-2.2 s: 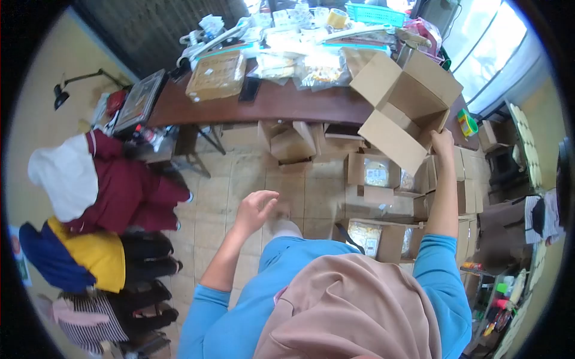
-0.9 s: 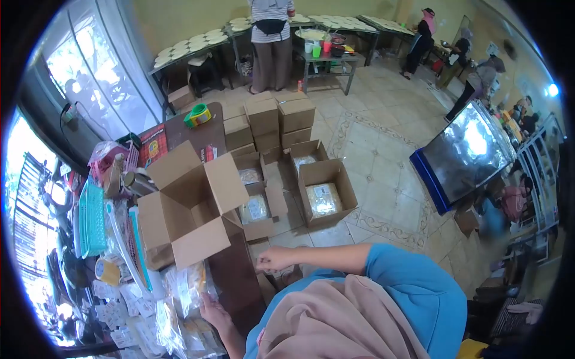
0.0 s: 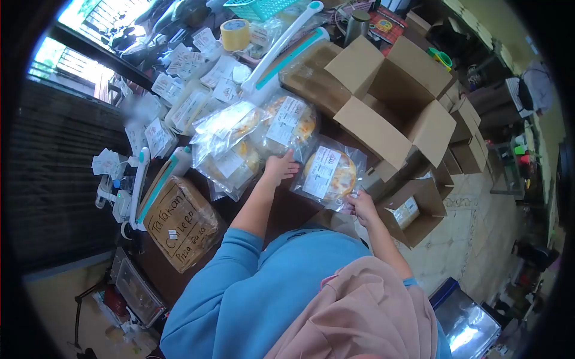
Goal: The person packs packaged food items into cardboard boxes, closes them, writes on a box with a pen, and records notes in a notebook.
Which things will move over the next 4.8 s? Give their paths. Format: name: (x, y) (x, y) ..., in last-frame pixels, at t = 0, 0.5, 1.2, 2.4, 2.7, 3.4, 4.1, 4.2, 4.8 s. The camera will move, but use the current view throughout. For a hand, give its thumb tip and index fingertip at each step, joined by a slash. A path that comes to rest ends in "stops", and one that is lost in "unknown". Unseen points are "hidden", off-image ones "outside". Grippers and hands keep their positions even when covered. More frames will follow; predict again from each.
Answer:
bagged pizza with label: (329, 173) (329, 165) (342, 190) (377, 105) (376, 99) (376, 99) (376, 99) (376, 99) hidden
bagged pizza with label: (228, 125) (228, 125) (228, 125) (228, 125) (231, 128) (239, 124) (311, 167) (303, 165) (400, 112)
left hand: (293, 151)/(293, 161) (331, 194)/(332, 197) (271, 178)/(300, 174) (337, 130)/(340, 132) (228, 156)/(236, 163) (237, 145)/(244, 144) (285, 203)/(285, 218) (275, 191)/(285, 204) (378, 68)/(371, 72)
right hand: (346, 196)/(345, 192) (352, 187)/(348, 187) (334, 189)/(342, 185) (385, 128)/(378, 127) (367, 121)/(366, 128) (254, 126)/(255, 127) (332, 171)/(333, 171) (315, 175)/(315, 172) (425, 83)/(424, 83)

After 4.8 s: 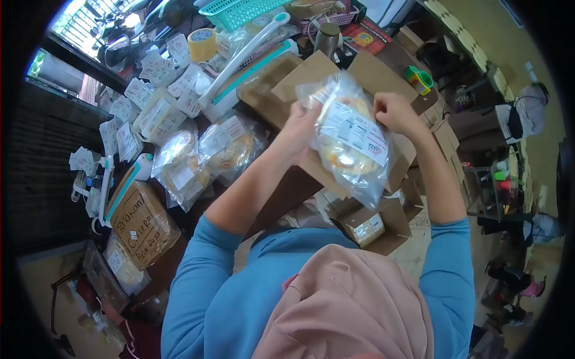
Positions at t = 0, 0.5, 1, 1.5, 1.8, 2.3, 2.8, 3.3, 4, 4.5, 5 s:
bagged pizza with label: (349, 139) (340, 131) (334, 123) (334, 123) (334, 123) (334, 123) hidden hidden hidden hidden hidden
bagged pizza with label: (180, 163) (180, 163) (180, 163) (180, 165) (185, 162) (180, 174) (354, 119) (337, 129) (344, 123) stops
left hand: (315, 96)/(314, 97) (299, 113)/(290, 113) (215, 182)/(219, 191) (193, 202)/(198, 206) (174, 215)/(179, 217) (168, 187)/(194, 159) (333, 114)/(331, 115) (303, 125)/(292, 122) (192, 209)/(196, 215) (164, 196)/(165, 196) (169, 200)/(169, 201)
right hand: (381, 109)/(380, 109) (366, 115)/(365, 114) (267, 178)/(269, 182) (193, 148)/(198, 154) (204, 152)/(209, 154) (201, 156)/(213, 157) (390, 115)/(393, 117) (338, 142)/(328, 106) (212, 174)/(213, 180) (207, 176)/(215, 183) (196, 185)/(203, 188)

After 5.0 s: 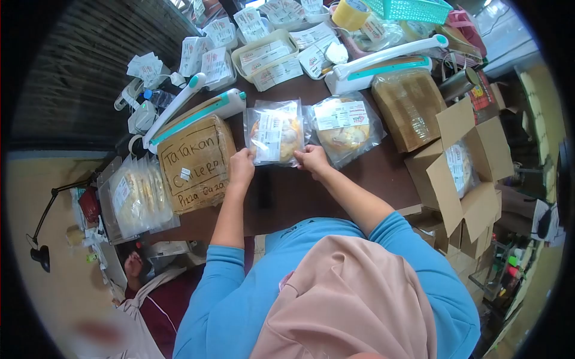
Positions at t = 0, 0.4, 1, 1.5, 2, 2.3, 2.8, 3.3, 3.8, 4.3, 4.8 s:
plain cardboard box with flaps: (460, 166) (460, 166) (460, 166) (460, 166) (460, 166) (460, 166) (460, 166) (460, 166) (462, 170) (461, 182) (407, 191)
bagged pizza with label: (275, 134) (341, 163) (474, 173) (456, 172) (461, 169) (461, 169) (461, 169) hidden hidden hidden hidden
bagged pizza with label: (343, 126) (343, 126) (343, 126) (343, 126) (334, 128) (335, 129) (359, 202) (477, 167) (462, 167) (394, 179) (394, 179)
left hand: (251, 153)/(250, 154) (298, 162)/(329, 162) (461, 154)/(446, 152) (372, 131)/(356, 137) (329, 157)/(323, 163) (331, 156)/(322, 158) (412, 203)/(409, 202) (429, 208)/(425, 207) (466, 129)/(453, 102) (456, 169)/(445, 156) (373, 223)/(352, 211)
right hand: (291, 150)/(295, 156) (357, 147)/(367, 154) (492, 182)/(496, 174) (454, 165)/(455, 145) (474, 167)/(469, 158) (485, 186)/(478, 179) (429, 192)/(406, 209) (511, 186)/(504, 175) (494, 171)/(500, 160) (485, 213)/(482, 204) (457, 189)/(456, 174)

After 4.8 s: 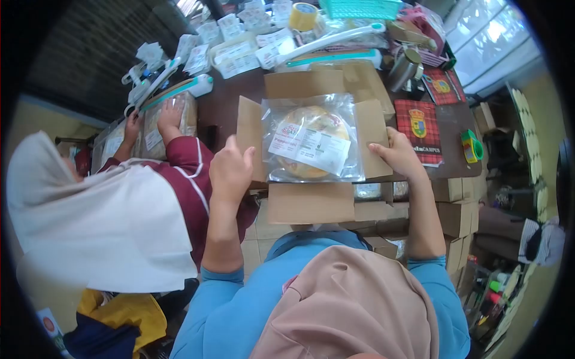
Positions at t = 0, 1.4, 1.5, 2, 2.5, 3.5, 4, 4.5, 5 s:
plain cardboard box with flaps: (313, 145) (307, 144) (309, 142) (311, 151) (304, 162) (297, 160) (301, 157) (310, 154) (310, 154)
green and yellow tape dispenser: (472, 146) (472, 146) (472, 146) (472, 146) (472, 146) (472, 146) (469, 138) (332, 127) (328, 131)
left hand: (252, 151)/(238, 141) (250, 137)/(265, 116) (304, 152)/(305, 124) (321, 154)/(316, 123) (261, 167)/(265, 158) (325, 164)/(310, 124) (335, 158)/(327, 128) (301, 135)/(294, 125) (237, 137)/(247, 137)
right hand: (373, 146)/(376, 135) (339, 141)/(337, 118) (320, 150)/(319, 125) (341, 62)/(327, 79) (303, 131)/(288, 118) (396, 107)/(397, 103) (465, 145)/(473, 137) (357, 153)/(335, 115) (362, 155)/(335, 119)

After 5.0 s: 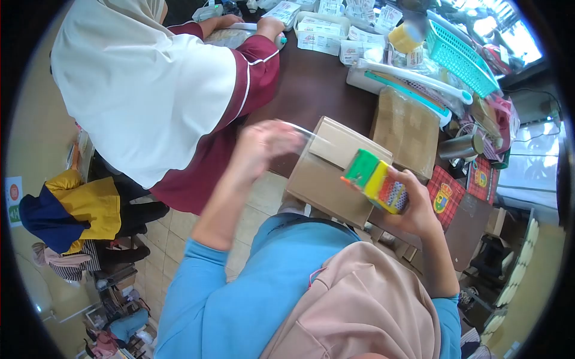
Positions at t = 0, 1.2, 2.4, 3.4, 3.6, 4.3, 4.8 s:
plain cardboard box with flaps: (337, 171) (346, 168) (355, 171) (350, 160) (350, 160) (350, 171) (356, 187)
green and yellow tape dispenser: (376, 181) (401, 214) (464, 249) stops
red plaid notebook: (443, 200) (443, 200) (436, 205) (436, 214) stops
black pen: hidden hidden hidden (438, 219) (441, 217) (405, 184) (423, 184)
left hand: (286, 125)/(295, 130) (384, 201)/(399, 174) (400, 210)/(391, 197) (418, 204)/(410, 189) (422, 213)/(405, 193) (322, 148)/(332, 158) (336, 205)/(317, 160)
right hand: (387, 214)/(387, 170) (405, 233)/(406, 211) (420, 225)/(415, 226) (445, 233)/(449, 236) (439, 227)/(445, 229) (408, 190)/(402, 181) (406, 157)/(394, 161)

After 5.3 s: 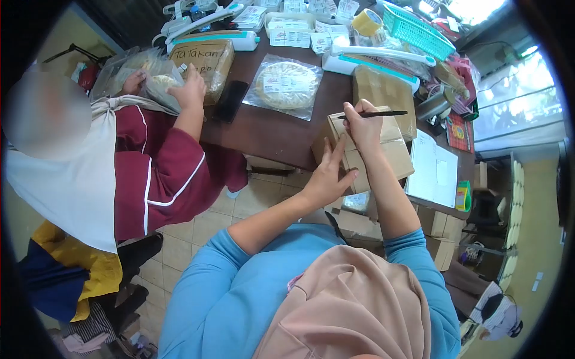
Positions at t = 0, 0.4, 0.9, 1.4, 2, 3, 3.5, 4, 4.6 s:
black pen: (374, 114) (373, 115) (378, 117) (397, 115) (394, 116) (399, 118) (398, 118) (402, 121) (404, 120)
right hand: (343, 104)/(351, 118) (346, 105)/(354, 119) (351, 108)/(359, 120) (373, 106)/(378, 116) (370, 103)/(375, 116) (375, 105)/(380, 116) (375, 106)/(380, 117) (379, 109)/(384, 119) (384, 107)/(387, 118)

